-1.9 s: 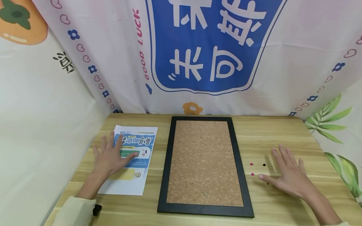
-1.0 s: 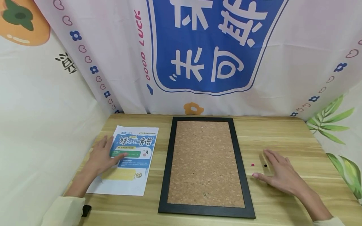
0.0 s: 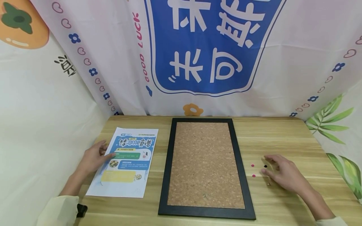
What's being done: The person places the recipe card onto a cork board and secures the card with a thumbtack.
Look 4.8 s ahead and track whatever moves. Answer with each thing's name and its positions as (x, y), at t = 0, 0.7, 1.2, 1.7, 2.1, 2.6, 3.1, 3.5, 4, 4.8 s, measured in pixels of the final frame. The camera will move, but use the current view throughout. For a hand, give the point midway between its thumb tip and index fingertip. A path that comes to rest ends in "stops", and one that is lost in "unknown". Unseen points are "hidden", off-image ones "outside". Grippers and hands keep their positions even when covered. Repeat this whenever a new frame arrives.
printed paper recipe card: (127, 161) (130, 161) (133, 160) (134, 158) (134, 154) (132, 149) (142, 148) (156, 149) (170, 153) (188, 159)
left hand: (105, 147) (108, 151) (108, 151) (109, 147) (108, 142) (106, 139) (116, 137) (130, 138) (143, 142) (162, 145)

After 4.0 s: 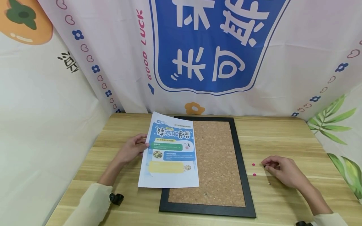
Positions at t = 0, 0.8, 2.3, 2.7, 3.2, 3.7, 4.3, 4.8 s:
printed paper recipe card: (171, 151) (190, 157) (206, 161) (209, 162) (208, 162) (206, 162) stops
black thumbtack: (265, 166) (262, 165) (243, 158) (239, 156) (232, 154) (224, 150) (214, 145) (207, 142)
left hand: (145, 139) (163, 143) (179, 145) (182, 146) (179, 145) stops
right hand: (258, 166) (255, 165) (237, 158) (233, 155) (227, 153) (219, 150) (209, 145) (201, 141)

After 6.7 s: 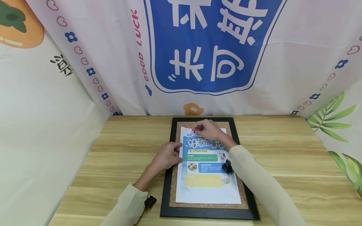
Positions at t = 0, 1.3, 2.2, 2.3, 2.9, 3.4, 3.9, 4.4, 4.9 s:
black thumbtack: (194, 132) (189, 130) (186, 131) stops
right hand: (188, 131) (183, 130) (181, 130) (180, 130) (181, 129) (181, 129) (181, 127) (186, 126) (198, 133)

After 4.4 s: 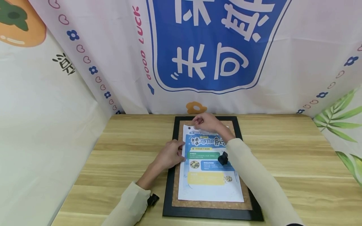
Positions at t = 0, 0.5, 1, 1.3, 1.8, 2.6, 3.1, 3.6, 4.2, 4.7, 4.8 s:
pink thumbtack: hidden hidden hidden (259, 165) (259, 165) (259, 165) (259, 165) (259, 165) (256, 160) (253, 155) (251, 153)
right hand: (188, 125) (201, 132) (212, 137) (217, 140) (224, 144) (241, 153) (250, 161) (252, 164) (248, 160) (243, 153) (243, 152)

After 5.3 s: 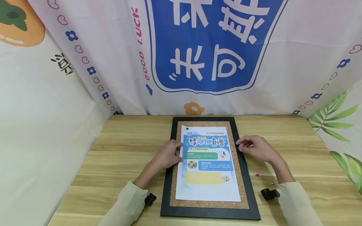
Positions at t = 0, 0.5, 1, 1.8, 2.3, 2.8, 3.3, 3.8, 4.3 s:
pink thumbtack: (240, 146) (236, 143) (233, 140) (231, 137) (226, 135) (225, 132) (224, 129) stops
right hand: (233, 147) (227, 143) (225, 142) (224, 138) (218, 136) (219, 132) (217, 129) (215, 128) (214, 128)

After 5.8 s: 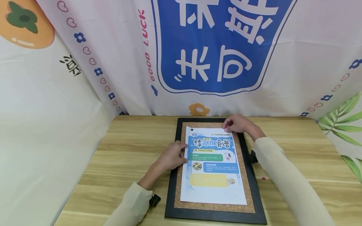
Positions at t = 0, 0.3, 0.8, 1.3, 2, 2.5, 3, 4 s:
right hand: (219, 129) (219, 129) (219, 129) (219, 129) (226, 131) (234, 138) (237, 146) (247, 153)

